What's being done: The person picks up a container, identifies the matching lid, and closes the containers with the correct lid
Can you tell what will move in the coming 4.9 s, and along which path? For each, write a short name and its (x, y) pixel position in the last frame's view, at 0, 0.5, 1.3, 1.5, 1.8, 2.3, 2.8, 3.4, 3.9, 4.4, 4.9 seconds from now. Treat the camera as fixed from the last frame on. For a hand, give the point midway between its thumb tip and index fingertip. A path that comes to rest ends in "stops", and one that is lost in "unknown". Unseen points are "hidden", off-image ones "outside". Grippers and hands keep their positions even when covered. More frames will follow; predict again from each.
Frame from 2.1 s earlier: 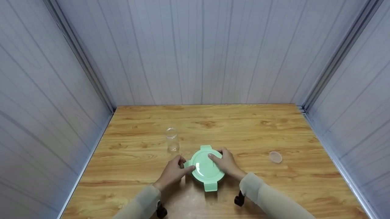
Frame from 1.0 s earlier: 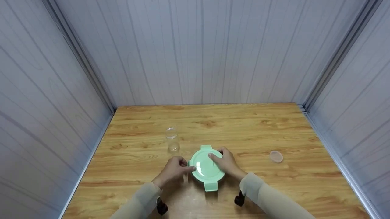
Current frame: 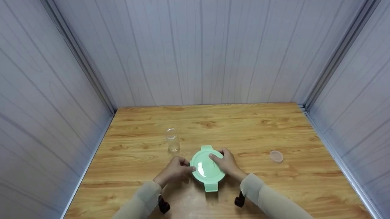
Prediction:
left hand: (192, 167) (192, 167) (193, 162) (193, 162) (193, 160) (195, 155) (198, 152) (200, 149) (193, 152) (195, 160) (196, 160)
right hand: (211, 153) (212, 153) (214, 149) (215, 149) (216, 151) (219, 152) (223, 154) (225, 157) (222, 146) (211, 143) (212, 147)

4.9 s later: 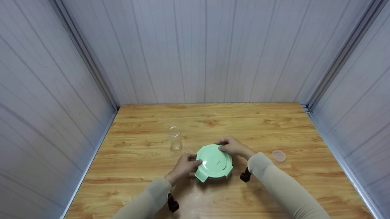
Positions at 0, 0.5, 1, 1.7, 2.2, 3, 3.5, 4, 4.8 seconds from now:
left hand: (199, 158) (201, 156) (202, 153) (205, 149) (206, 153) stops
right hand: (215, 145) (219, 146) (224, 149) (228, 151) (233, 154) stops

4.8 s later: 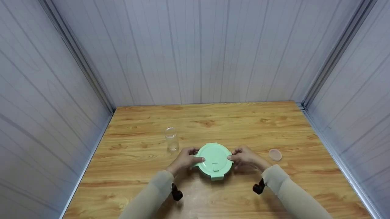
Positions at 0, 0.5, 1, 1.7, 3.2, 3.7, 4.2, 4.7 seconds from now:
left hand: (202, 153) (202, 153) (199, 153) (194, 155) (196, 157) stops
right hand: (228, 157) (226, 155) (226, 157) (223, 154) (218, 152) stops

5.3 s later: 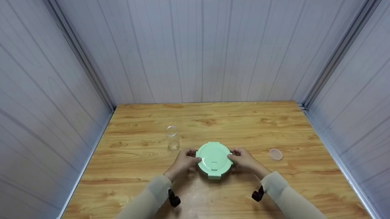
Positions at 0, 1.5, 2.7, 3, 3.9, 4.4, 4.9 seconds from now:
round food container with mint green lid: (214, 159) (214, 145) (214, 140) stops
left hand: (198, 154) (198, 140) (198, 135) (197, 135) (191, 141) (189, 143) (183, 144)
right hand: (225, 153) (226, 140) (226, 134) stops

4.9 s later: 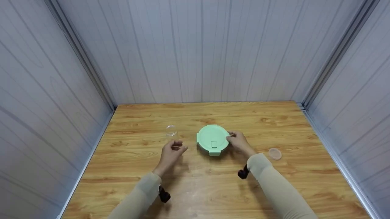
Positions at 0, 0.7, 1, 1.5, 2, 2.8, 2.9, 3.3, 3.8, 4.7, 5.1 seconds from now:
small clear jar: (172, 136) (172, 136) (172, 136) (172, 136) (173, 137) (172, 137) (172, 137) (173, 137) (178, 139) (190, 147) (194, 149)
left hand: (182, 144) (173, 143) (168, 141) (166, 137) (167, 133) (171, 132) (172, 132) (172, 132) (177, 135) (190, 142) (195, 145)

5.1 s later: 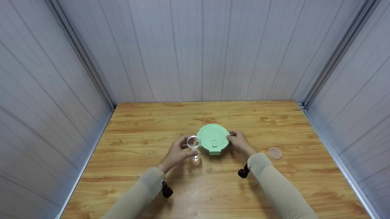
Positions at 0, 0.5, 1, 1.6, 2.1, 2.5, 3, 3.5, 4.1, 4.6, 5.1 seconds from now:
small clear jar: (194, 148) (202, 154) (208, 160) (211, 165) stops
left hand: (195, 145) (202, 151) (209, 156) (212, 161) (212, 163) stops
right hand: (225, 133) (225, 132) (225, 133) (225, 132) (225, 134) (225, 133) (225, 133) (225, 133) (231, 133) (236, 134) (241, 134)

